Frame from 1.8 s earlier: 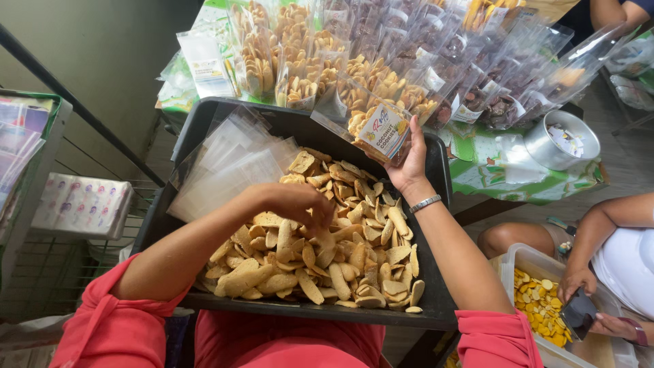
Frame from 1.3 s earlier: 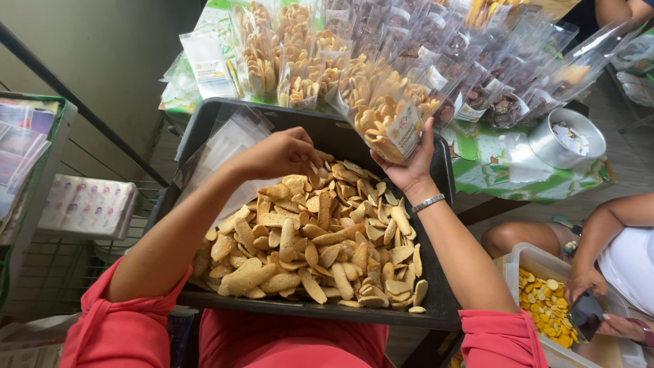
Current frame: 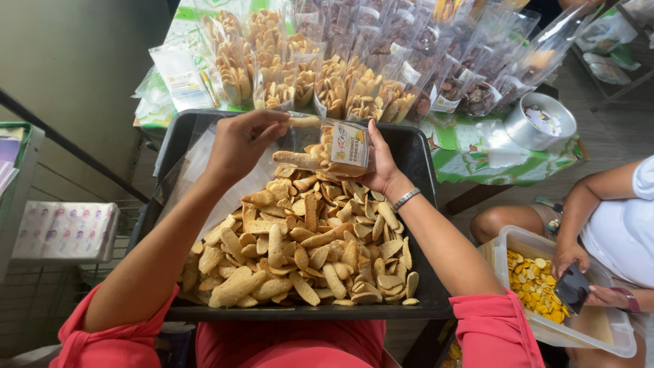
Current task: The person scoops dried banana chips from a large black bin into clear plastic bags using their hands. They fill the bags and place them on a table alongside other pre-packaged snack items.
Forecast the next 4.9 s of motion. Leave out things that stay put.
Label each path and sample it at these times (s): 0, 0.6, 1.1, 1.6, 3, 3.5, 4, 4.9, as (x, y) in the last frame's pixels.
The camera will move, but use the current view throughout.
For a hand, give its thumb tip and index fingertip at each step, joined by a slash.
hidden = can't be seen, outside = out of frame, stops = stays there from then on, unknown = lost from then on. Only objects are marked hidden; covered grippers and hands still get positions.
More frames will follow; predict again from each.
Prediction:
clear labeled bag full of chips: (335, 147) (340, 147) (328, 168) (316, 168) (325, 168) (324, 166) stops
left hand: (282, 129)/(285, 116) (286, 143)/(287, 138) (308, 192)/(306, 180) (294, 165)/(299, 152) (316, 184)/(321, 171) (316, 172)/(320, 172) (303, 167)/(297, 173) (299, 177)/(304, 175)
right hand: (376, 120)/(336, 136) (380, 117)/(335, 136) (352, 139)/(328, 155) (358, 138)/(318, 168) (359, 131)/(328, 145) (348, 137)/(321, 147) (353, 133)/(317, 149) (343, 140)/(324, 140)

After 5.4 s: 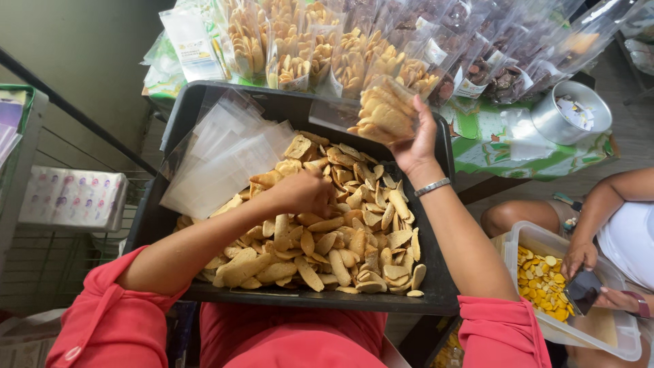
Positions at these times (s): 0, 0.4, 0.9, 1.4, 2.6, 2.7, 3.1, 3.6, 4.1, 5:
clear labeled bag full of chips: (380, 114) (384, 112) (367, 117) (351, 132) (311, 168) (310, 165) (325, 141) (325, 151) (299, 173) (493, 91)
single long golden chip: hidden (343, 218) (293, 99) (326, 125) hidden hidden hidden hidden hidden hidden
left hand: (329, 217)/(331, 206) (338, 227)/(321, 223) (273, 99)/(276, 90) (304, 125)/(316, 115) (324, 165)/(312, 155) (333, 180)/(328, 156) (323, 192)/(304, 95) (326, 170)/(304, 86) (312, 152)/(320, 145) (287, 153)/(294, 145)
right hand: (419, 99)/(400, 94) (424, 97)/(400, 92) (405, 98)/(381, 95) (393, 103)/(368, 105) (339, 136)/(309, 152) (333, 142)/(309, 147) (351, 123)/(317, 121) (348, 129)/(311, 137) (330, 149)/(321, 140) (536, 84)/(531, 84)

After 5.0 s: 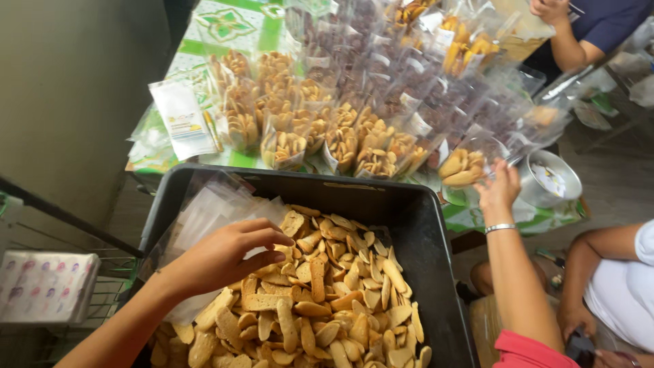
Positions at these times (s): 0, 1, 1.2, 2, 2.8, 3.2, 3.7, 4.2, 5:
clear labeled bag full of chips: (465, 165) (442, 175) stops
clear plastic bag with white label: hidden hidden (202, 196) (337, 172) (321, 207) (300, 216) (334, 174) (386, 152) (316, 194)
stack of empty clear plastic bags: (212, 218) (212, 218) (212, 218) (212, 218) (212, 218) (212, 218) (218, 253) (326, 274) (393, 330)
left hand: (281, 260)/(287, 247) (227, 227)/(232, 203) (226, 206)/(225, 204) (308, 234)/(291, 206) (313, 256)/(305, 242) (295, 250)/(294, 241) (235, 259)/(198, 191) (295, 262)/(308, 254) (311, 252)/(305, 240)
right hand: (502, 160)/(497, 159) (327, 226)/(324, 220) (340, 218)/(337, 210) (351, 201)/(346, 196) (312, 252)/(305, 222) (312, 247)/(304, 224) (373, 190)/(379, 172) (416, 178)/(426, 169) (329, 230)/(333, 198)

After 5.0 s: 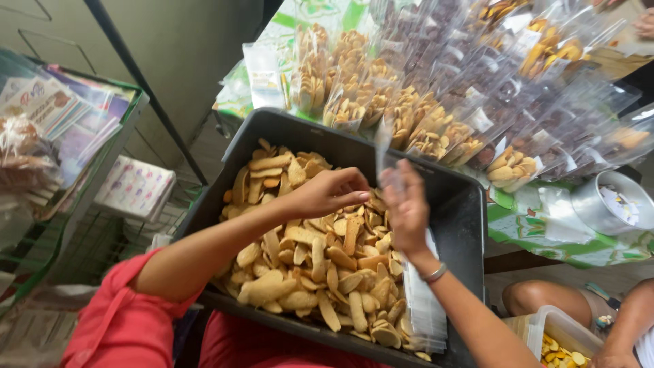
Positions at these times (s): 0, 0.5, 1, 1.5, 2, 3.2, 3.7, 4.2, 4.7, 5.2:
clear plastic bag with white label: (386, 153) (352, 154) (344, 175) (359, 179) (358, 175) (331, 186) (328, 209) (323, 213) (320, 230) (319, 235)
left hand: (368, 202)/(364, 193) (361, 199)/(357, 195) (348, 202)/(356, 210) (346, 189)/(344, 182) (359, 207)/(366, 195) (358, 190)/(372, 172) (355, 221)/(379, 201) (346, 216)/(358, 204) (358, 243)/(370, 228) (367, 247)/(370, 243)
right hand: (389, 188)/(401, 161) (361, 207)/(362, 177) (359, 215)/(358, 187) (369, 208)/(371, 205) (376, 207)/(369, 177) (400, 185)/(402, 162) (382, 192)/(374, 184) (375, 198)/(370, 187) (379, 193)/(352, 190) (360, 212)/(340, 195)

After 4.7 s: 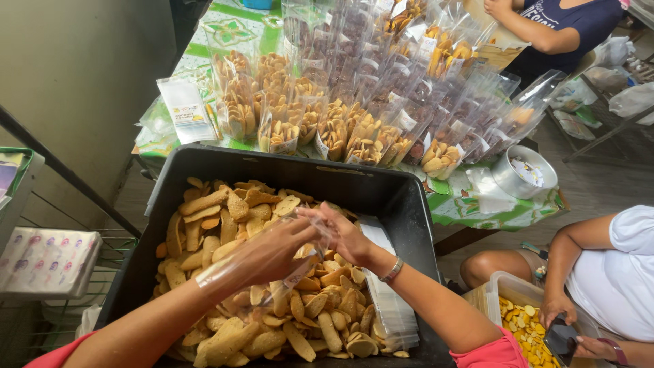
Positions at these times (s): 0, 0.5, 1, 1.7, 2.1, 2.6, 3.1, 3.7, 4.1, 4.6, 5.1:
clear plastic bag with white label: (272, 260) (271, 266) (272, 258) (323, 169) (323, 167) (326, 167) (328, 171) (329, 172) (326, 172) stops
handful of golden chips: hidden hidden hidden hidden hidden hidden (269, 205) (253, 189) (255, 198) (253, 201) (268, 205)
left hand: (312, 263)/(321, 245) (323, 264)/(325, 260) (312, 254)/(326, 242) (206, 194)/(204, 184) (211, 207)/(206, 193) (235, 211)/(231, 194) (257, 210)/(254, 189) (249, 199)/(242, 176) (258, 206)/(248, 189) (251, 215)/(249, 191) (262, 224)/(268, 187)
right hand: (322, 209)/(295, 211) (306, 232)/(284, 220) (312, 228)/(293, 217) (374, 159)/(358, 152) (375, 160)/(359, 152) (377, 162)/(361, 155) (379, 161)/(363, 153) (379, 159)/(363, 152) (376, 160)/(360, 153) (372, 159)/(356, 153) (371, 161)/(354, 156)

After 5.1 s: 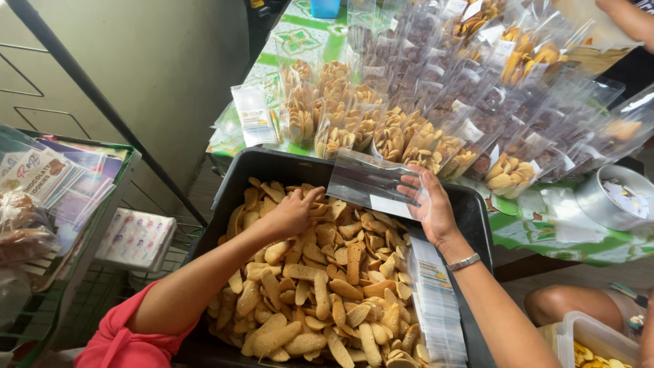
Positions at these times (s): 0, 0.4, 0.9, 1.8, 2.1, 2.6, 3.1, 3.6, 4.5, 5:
clear plastic bag with white label: (377, 185) (379, 182) (381, 185) (351, 224) (353, 223) (393, 174) (389, 175) (387, 178) stops
handful of golden chips: (320, 208) (326, 206) (301, 159) (364, 226) (366, 227) (405, 186) (398, 188) (397, 190) stops
left hand: (313, 225)/(321, 190) (316, 219)/(323, 195) (303, 169)/(306, 146) (352, 241)/(366, 217) (347, 230)/(358, 216) (284, 226)/(300, 206) (270, 188)/(275, 183) (273, 222)/(262, 187) (260, 236)/(242, 203) (267, 198)/(261, 195)
right hand: (428, 173)/(411, 167) (430, 169)/(412, 164) (436, 174)/(414, 171) (390, 198)/(362, 198) (392, 199)/(363, 195) (452, 171)/(426, 166) (447, 173)/(419, 169) (445, 173)/(416, 170) stops

